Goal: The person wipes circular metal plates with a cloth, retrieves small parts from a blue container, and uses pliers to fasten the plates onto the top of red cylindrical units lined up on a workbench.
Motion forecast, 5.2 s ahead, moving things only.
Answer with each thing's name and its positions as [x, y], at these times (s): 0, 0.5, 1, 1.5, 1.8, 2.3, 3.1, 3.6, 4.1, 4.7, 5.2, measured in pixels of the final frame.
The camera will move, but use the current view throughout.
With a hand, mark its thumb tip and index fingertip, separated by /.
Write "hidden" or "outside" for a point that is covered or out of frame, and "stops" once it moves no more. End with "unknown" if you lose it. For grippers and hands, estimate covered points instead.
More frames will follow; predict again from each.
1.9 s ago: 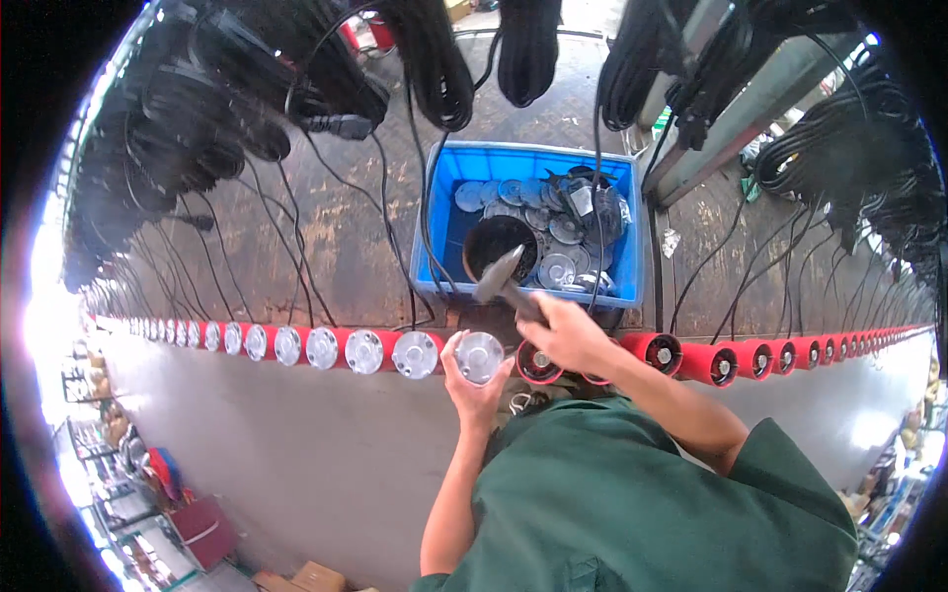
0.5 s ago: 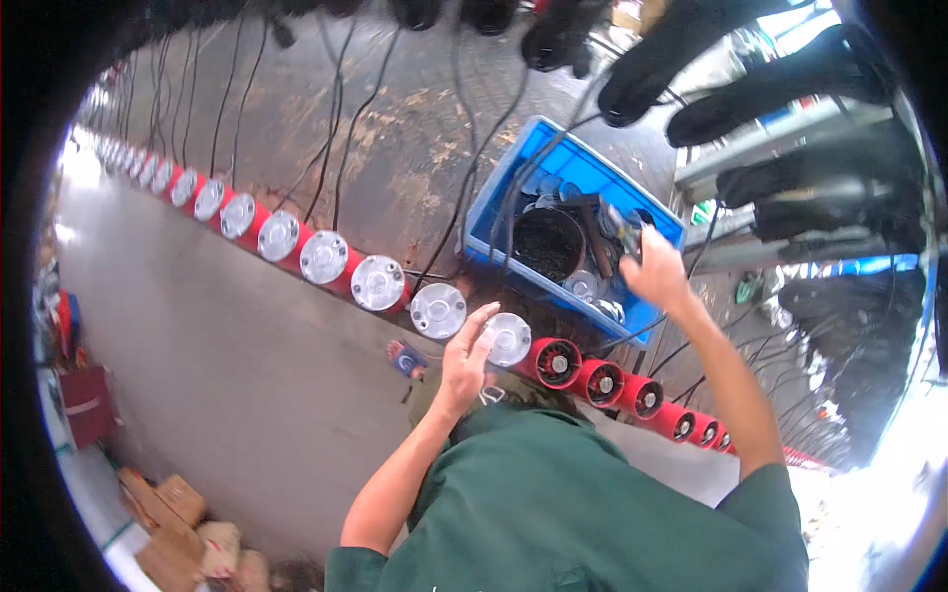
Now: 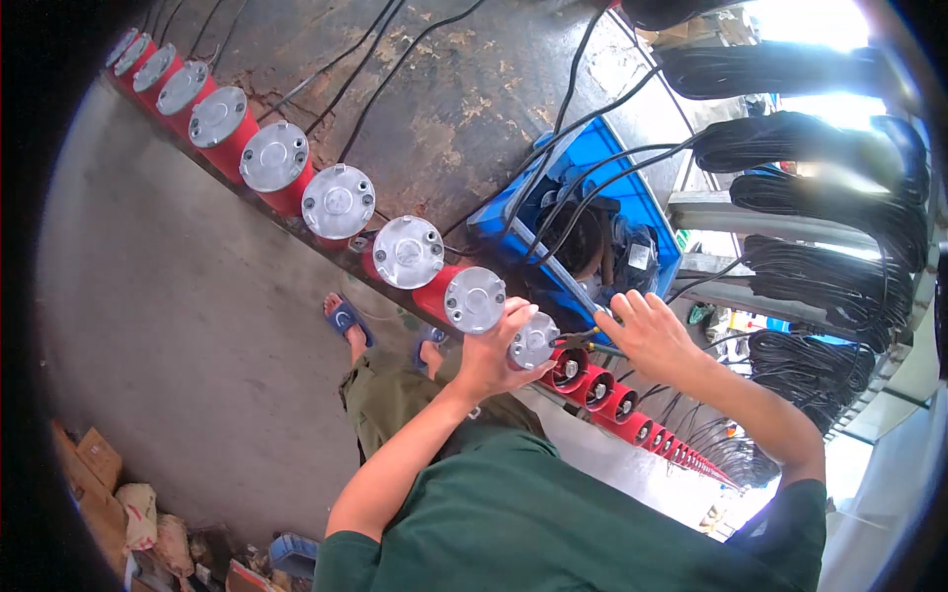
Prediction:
pliers: [588, 334] [593, 353] [590, 344] [616, 349] [621, 218] hidden hidden hidden hidden hidden hidden
round metal cover plate: [584, 288] [584, 288] [584, 288] [584, 288] [584, 288] [584, 292] [584, 299] [623, 303] [617, 319] [581, 318] [511, 359]
left hand: [545, 363]/[532, 307] [550, 362]/[535, 310] [551, 362]/[536, 310] [546, 351]/[521, 306] [544, 334]/[531, 300] [575, 281]/[566, 279] [557, 316]/[584, 293] [615, 325]/[607, 246] [590, 354]/[611, 275] [567, 349]/[540, 253] [490, 380]/[461, 290]
right hand: [627, 339]/[608, 317] [604, 410]/[608, 390] [600, 413]/[600, 402] [620, 341]/[599, 354] [601, 236]/[624, 234] [610, 236]/[613, 225] [539, 234]/[539, 235] [639, 281]/[632, 268] [629, 290]/[639, 279] [558, 250]/[561, 246] [557, 241]/[561, 233]

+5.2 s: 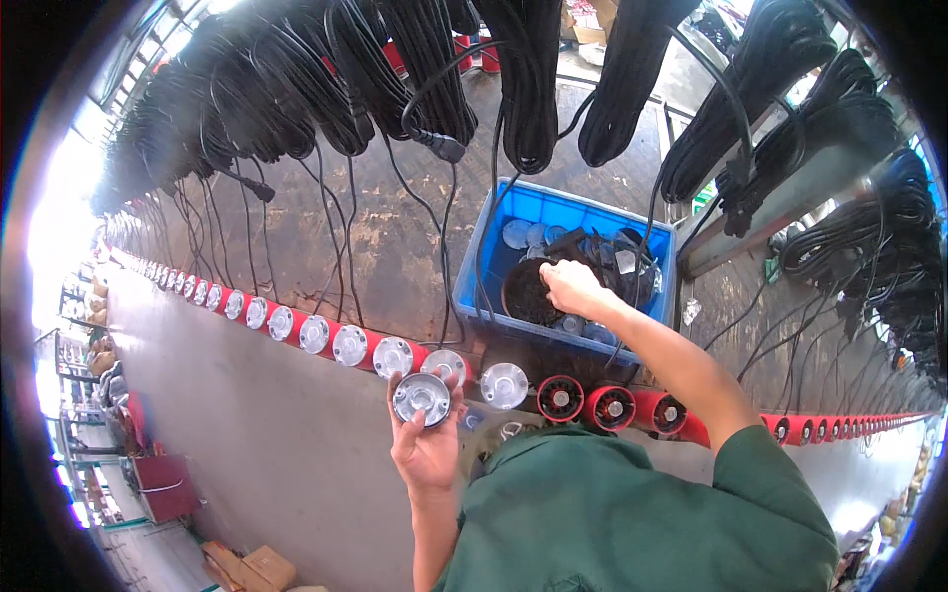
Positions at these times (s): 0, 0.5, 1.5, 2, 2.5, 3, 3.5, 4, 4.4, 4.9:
round metal cover plate: [422, 400] [439, 404] [462, 413] [474, 419] [507, 428] [573, 422] [596, 363] [604, 364] [575, 393] [562, 402]
left hand: [418, 416]/[398, 369] [430, 418]/[416, 373] [452, 424]/[440, 384] [466, 429]/[451, 388] [494, 432]/[489, 397] [565, 456]/[548, 431] [571, 405]/[554, 388] [567, 407]/[549, 391] [574, 426]/[528, 398] [585, 423]/[531, 383]
right hand: [551, 293]/[552, 283] [555, 291]/[554, 286] [567, 408]/[561, 384] [563, 411]/[558, 389] [562, 428]/[563, 391] [590, 421]/[589, 406] [615, 362]/[612, 357] [621, 365]/[618, 360] [591, 391]/[586, 379] [580, 396]/[577, 386]

